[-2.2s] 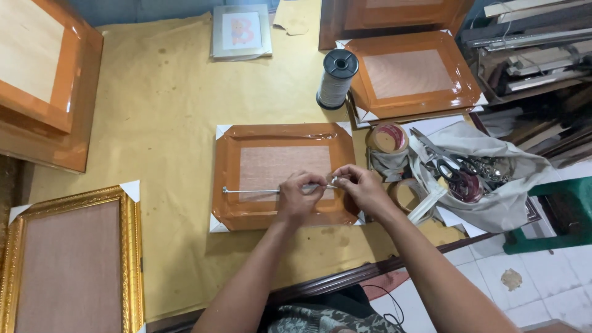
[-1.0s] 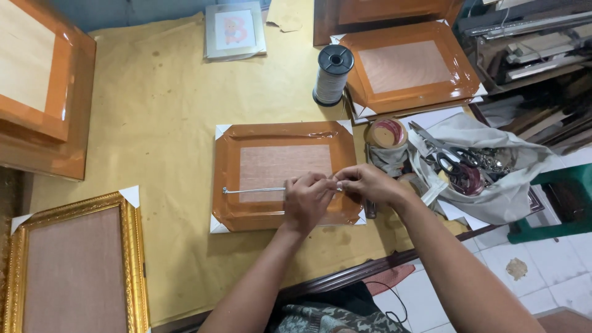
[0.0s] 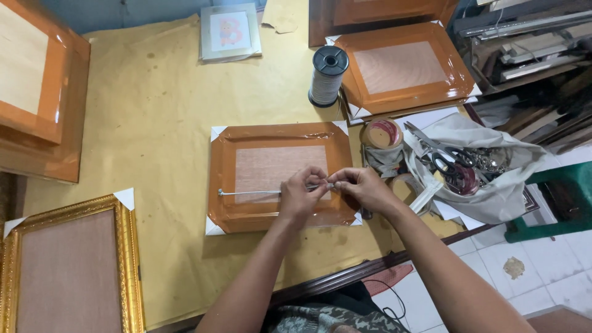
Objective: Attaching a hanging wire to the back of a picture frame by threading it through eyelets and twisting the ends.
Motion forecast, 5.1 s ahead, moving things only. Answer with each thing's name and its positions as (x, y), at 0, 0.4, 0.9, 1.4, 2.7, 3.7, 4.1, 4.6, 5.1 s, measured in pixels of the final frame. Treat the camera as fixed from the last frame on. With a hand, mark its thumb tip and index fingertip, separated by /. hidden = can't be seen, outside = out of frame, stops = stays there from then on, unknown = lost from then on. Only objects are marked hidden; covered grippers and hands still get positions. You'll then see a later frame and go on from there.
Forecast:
white hanging cord: (277, 191) (276, 192) (277, 190) (276, 191) (275, 190) (275, 190) (277, 189) (280, 199) (273, 218)
left hand: (328, 189)/(326, 179) (329, 186)/(322, 175) (332, 183)/(319, 174) (333, 186)/(334, 180) (330, 187)/(322, 176) (331, 184)/(328, 181) (331, 188)/(332, 184) (325, 225)/(304, 204) (301, 240)/(294, 222)
right hand: (337, 186)/(329, 180) (340, 188)/(331, 177) (338, 183)/(343, 171) (341, 183)/(343, 178) (333, 185)/(339, 171) (335, 183)/(341, 170) (345, 183)/(352, 172) (357, 197)/(348, 185) (362, 197)/(352, 181)

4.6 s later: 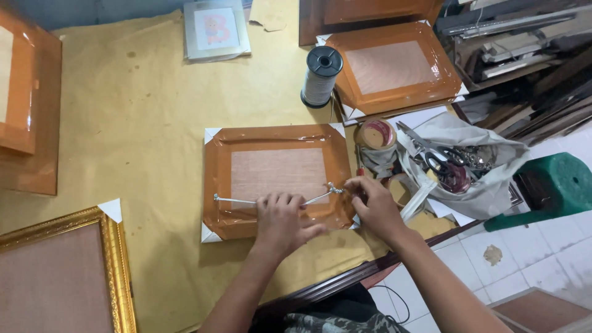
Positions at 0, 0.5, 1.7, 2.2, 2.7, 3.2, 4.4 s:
gold picture frame with brown taped back: (278, 180) (278, 180) (278, 180) (278, 180) (278, 180) (278, 180) (303, 198)
white hanging cord: (278, 203) (270, 223) (269, 227) (274, 221) (273, 218) (289, 224) hidden
left hand: (325, 229)/(303, 208) (299, 244)/(293, 227) (322, 216)/(320, 214) (330, 210)/(327, 209) (333, 208)/(328, 212) (304, 251)/(294, 226) (241, 260)/(250, 233)
right hand: (355, 199)/(346, 187) (359, 198)/(348, 183) (329, 207)/(334, 206) (336, 208)/(335, 204) (341, 194)/(341, 198) (352, 167)/(346, 168) (353, 160)/(343, 138)

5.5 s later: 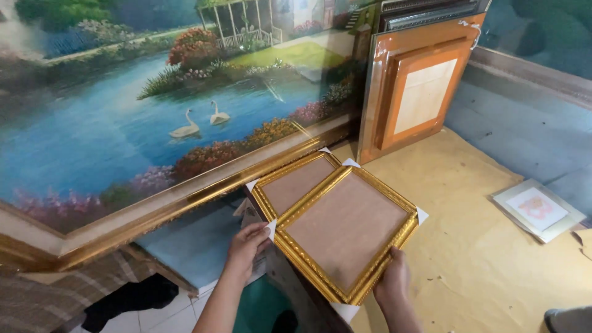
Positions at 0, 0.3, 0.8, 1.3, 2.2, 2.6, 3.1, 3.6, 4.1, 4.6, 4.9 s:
gold picture frame with brown taped back: (346, 233) (309, 208) (307, 197) (307, 195) (299, 185) stops
left hand: (269, 231)/(268, 225) (241, 198)/(242, 194) (247, 184)/(240, 182) (246, 183)/(239, 184) (278, 221)/(261, 206) (320, 245)/(317, 223) (369, 251)/(373, 228) (374, 256)/(379, 235) stops
right hand: (391, 247)/(387, 250) (343, 216)/(346, 222) (318, 204)/(335, 205) (319, 204)/(337, 206) (362, 251)/(364, 238) (409, 285)/(413, 273) (429, 318)/(441, 304) (436, 316)/(456, 304) stops

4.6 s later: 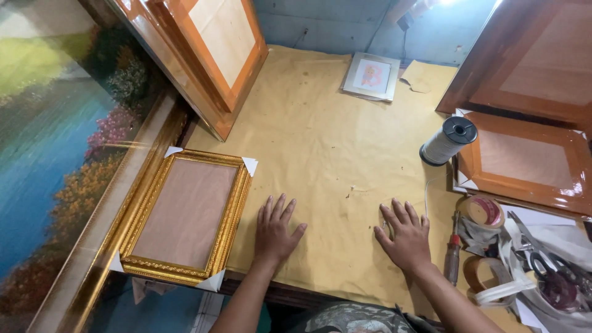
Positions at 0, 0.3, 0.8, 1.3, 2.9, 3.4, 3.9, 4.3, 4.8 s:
picture frame with brown taped back: (524, 160) (524, 160) (524, 160) (524, 160) outside (545, 177) (392, 174) (361, 195) (355, 202)
right hand: (376, 228)/(381, 206) (376, 228)/(381, 207) (393, 212)/(398, 196) (508, 192)/(500, 189) outside (534, 228)/(529, 226) (377, 221)/(376, 220) (344, 240)/(343, 240) (367, 241)/(363, 242)

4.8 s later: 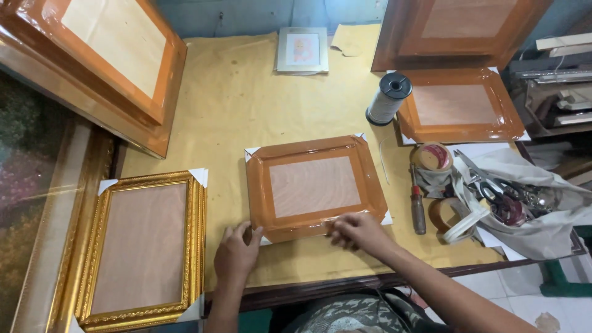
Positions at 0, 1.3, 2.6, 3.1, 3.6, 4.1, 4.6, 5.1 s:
white cloth bag of metal hardware: (513, 203) (513, 203) (513, 203) (513, 203) (513, 203) (513, 203) (493, 205) (485, 209)
left hand: (262, 226)/(249, 220) (255, 199)/(249, 175) (258, 201)/(250, 176) (257, 201)/(251, 178) (257, 197)/(245, 172) (355, 211)/(337, 189) (553, 190)/(560, 181) (517, 184)/(523, 165)
right hand: (335, 222)/(332, 223) (375, 171)/(372, 157) (380, 172)/(377, 158) (381, 172)/(378, 159) (377, 171)/(377, 154) (513, 188)/(506, 180) (570, 188)/(561, 182) (560, 177)/(545, 175)

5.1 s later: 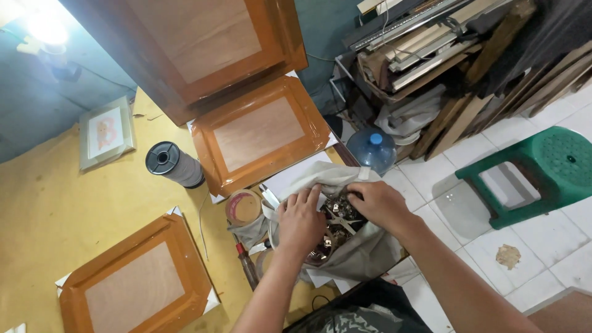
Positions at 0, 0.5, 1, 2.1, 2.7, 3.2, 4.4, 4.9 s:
left hand: (317, 215)/(319, 188) (321, 217)/(330, 216) (322, 216)/(328, 217) (333, 207)/(331, 206) (337, 215)/(341, 212) (337, 216)/(340, 214) (342, 206)/(339, 204) (333, 211)/(334, 210)
right hand: (350, 192)/(345, 190) (357, 202)/(349, 194) (349, 202)/(354, 199) (359, 214)/(358, 211) (366, 196)/(358, 193) (360, 194)/(357, 191) (347, 197)/(347, 202) (364, 192)/(359, 189)

